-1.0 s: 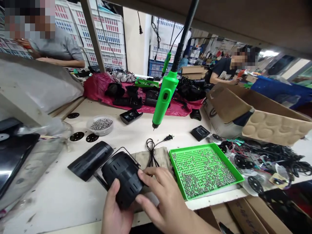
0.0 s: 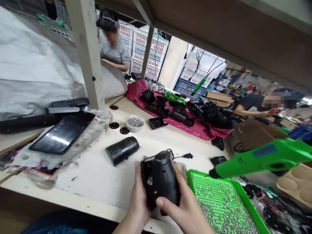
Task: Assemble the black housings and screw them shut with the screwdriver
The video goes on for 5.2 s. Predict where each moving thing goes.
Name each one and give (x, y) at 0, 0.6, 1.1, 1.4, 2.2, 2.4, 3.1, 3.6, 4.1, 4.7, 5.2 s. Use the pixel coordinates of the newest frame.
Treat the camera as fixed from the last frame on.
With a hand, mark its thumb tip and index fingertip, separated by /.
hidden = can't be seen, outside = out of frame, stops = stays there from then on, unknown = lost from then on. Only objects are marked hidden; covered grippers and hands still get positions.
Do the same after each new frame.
black housing cover with bracket: (165, 178) (175, 151) (170, 133) (169, 134) (169, 137) stops
black housing base: (148, 182) (145, 180) (143, 178) (143, 178) (146, 178) (147, 178) (151, 181) (147, 181) (147, 182) (162, 186) (151, 179)
silver motor and LED assembly: hidden (145, 179) (143, 175) (143, 176) (148, 179) (150, 181) (154, 178) (149, 182) (150, 181) (163, 186) (156, 182)
small circuit board: hidden (146, 199) (143, 195) (144, 195) hidden hidden hidden (156, 202) (153, 197) (201, 194) (190, 189)
black power cord: (172, 155) (172, 155) (172, 155) (172, 155) (172, 155) (172, 155) (172, 155) (172, 155) (172, 155) (183, 167) (180, 164)
left hand: (140, 162)/(158, 163) (136, 165)/(149, 162) (136, 164)/(149, 159) (137, 164)/(150, 160) (130, 167)/(149, 163) (132, 166)/(149, 165) (135, 164)/(152, 167) (137, 164)/(155, 166) (132, 164)/(152, 162) (164, 164)/(160, 160) (152, 162)/(150, 155)
right hand: (160, 195)/(170, 161) (176, 155)/(171, 152) (166, 135)/(167, 134) (166, 141)/(172, 132) (148, 201)/(147, 195) (143, 204)/(143, 200) (158, 193)/(156, 195) (158, 203)/(156, 190) (167, 201)/(163, 194) (203, 179)/(194, 173) (198, 181)/(194, 185)

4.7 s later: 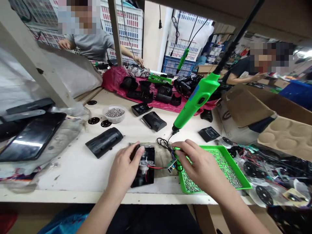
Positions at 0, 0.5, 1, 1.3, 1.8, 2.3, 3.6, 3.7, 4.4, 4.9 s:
black housing base: (144, 166) (136, 163) (137, 161) (138, 160) (139, 161) (138, 161) (140, 155) stops
silver motor and LED assembly: (144, 166) (136, 164) (136, 164) (139, 163) (140, 165) (152, 153) (140, 155) stops
small circuit board: (173, 165) (170, 163) hidden hidden hidden (158, 164) stops
black power cord: (166, 146) (166, 144) (161, 139) stops
left hand: (143, 146)/(141, 144) (134, 147)/(132, 142) (130, 172)/(129, 164) (134, 168)/(137, 163) (133, 164)/(137, 165) (135, 166)/(137, 163) (139, 172)/(141, 165) (139, 172)/(140, 164) (139, 170)/(138, 171) (140, 171)/(139, 174)
right hand: (178, 152)/(171, 148) (179, 155)/(177, 159) (148, 174)/(151, 168) (149, 164)/(144, 165) (152, 160)/(146, 163) (162, 148)/(164, 150) (148, 153)/(151, 156) (149, 151)/(152, 156) (148, 153)/(149, 156) (150, 152)/(151, 156)

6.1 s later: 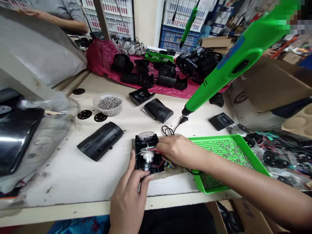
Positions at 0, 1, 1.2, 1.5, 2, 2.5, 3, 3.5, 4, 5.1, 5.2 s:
small circuit board: (168, 164) (168, 164) (168, 166) (168, 168) (167, 172) (163, 172) (158, 171) (154, 171) (159, 171) stops
black power cord: (168, 131) (168, 131) (168, 131) (168, 131) (168, 131) (168, 131) (168, 131) (174, 144) (174, 133) (178, 143) (177, 143)
left hand: (149, 174)/(147, 176) (150, 177)/(147, 175) (150, 176)/(146, 174) (151, 176)/(146, 175) (149, 177)/(140, 165) (146, 177)/(139, 165) (142, 176)/(149, 170) (143, 175)/(148, 171) (159, 173)/(160, 173) (159, 176)/(159, 173) (159, 176)/(158, 173)
right hand: (159, 151)/(161, 153) (166, 146)/(160, 144) (157, 151)/(160, 152) (160, 149)/(162, 152) (171, 170)/(169, 169) (158, 169)/(156, 171) (161, 174)/(156, 165) (172, 178)/(169, 176) (169, 155)/(168, 160) (173, 170)/(165, 166) (172, 169)/(167, 168)

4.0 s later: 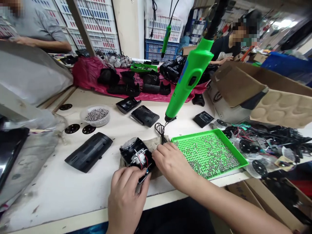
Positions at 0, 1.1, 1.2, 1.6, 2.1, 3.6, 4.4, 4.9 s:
black power cord: (161, 135) (164, 144) (163, 144) (163, 144) (162, 143) (161, 134) stops
left hand: (146, 174)/(147, 173) (146, 177)/(146, 174) (147, 177)/(146, 173) (146, 176)/(146, 174) (144, 176)/(145, 175) (142, 174)/(145, 173) (127, 171)/(119, 157) (122, 156)/(123, 145)
right hand: (155, 156)/(155, 161) (159, 169)/(152, 167) (158, 168)/(154, 168) (157, 167)/(151, 167) (158, 172)/(154, 173) (147, 151)/(148, 152) (155, 149)/(150, 150) (153, 153)/(149, 151)

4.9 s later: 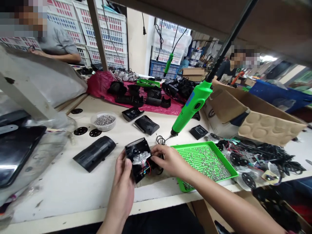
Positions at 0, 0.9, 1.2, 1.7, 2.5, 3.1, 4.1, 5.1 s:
black housing cover with bracket: (147, 125) (143, 125) (151, 138) (134, 161) (142, 163) (145, 162) (134, 161) (142, 170)
black housing base: (140, 159) (135, 163) (135, 163) (128, 169) (130, 169) (134, 163) hidden hidden
silver motor and LED assembly: (141, 158) (137, 162) (136, 162) hidden hidden hidden hidden hidden
black power cord: (160, 142) (160, 142) (160, 142) (160, 142) (160, 142) (160, 142) (164, 149) (170, 162)
left hand: (127, 156)/(127, 148) (119, 160)/(128, 151) (117, 160)/(133, 150) (113, 161)/(133, 151) (146, 163)/(136, 152) (150, 158)/(138, 150) (134, 156)/(136, 152) (141, 174)/(134, 158)
right hand: (153, 158)/(150, 156) (145, 135)/(149, 120) (154, 159)/(159, 129) (144, 178)/(145, 152) (150, 181)/(153, 154) (150, 182)/(154, 151) (154, 173)/(155, 163) (148, 178)/(151, 155)

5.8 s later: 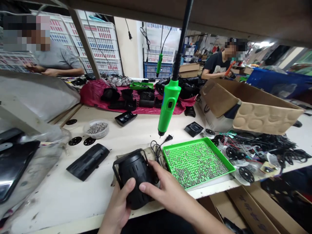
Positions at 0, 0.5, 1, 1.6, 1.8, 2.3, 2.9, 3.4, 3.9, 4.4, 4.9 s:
green electric screwdriver: (169, 107) (161, 107) (197, 120) (187, 131) (186, 132) hidden (160, 143) (230, 170) (213, 163) (218, 179) hidden
black housing cover with bracket: (136, 177) (134, 178) (138, 178) (139, 176) (140, 178) (143, 177) (141, 179) (137, 175) (138, 176) (139, 177) (142, 175)
left hand: (137, 176)/(131, 163) (133, 172)/(129, 165) (138, 168)/(131, 162) (141, 168)/(135, 162) (140, 168)/(135, 164) (144, 170)/(137, 164) (145, 169)/(139, 162) (137, 166)/(134, 159) (139, 167)/(134, 160) (140, 170)/(137, 162) (144, 169)/(140, 162)
right hand: (142, 186)/(144, 163) (168, 98)/(152, 102) (173, 133)/(165, 119) (163, 142)/(160, 133) (167, 140)/(161, 132) (210, 180)/(176, 138) (142, 157)/(135, 141) (212, 187)/(181, 149) (194, 177)/(174, 159) (196, 195)/(176, 168) unknown

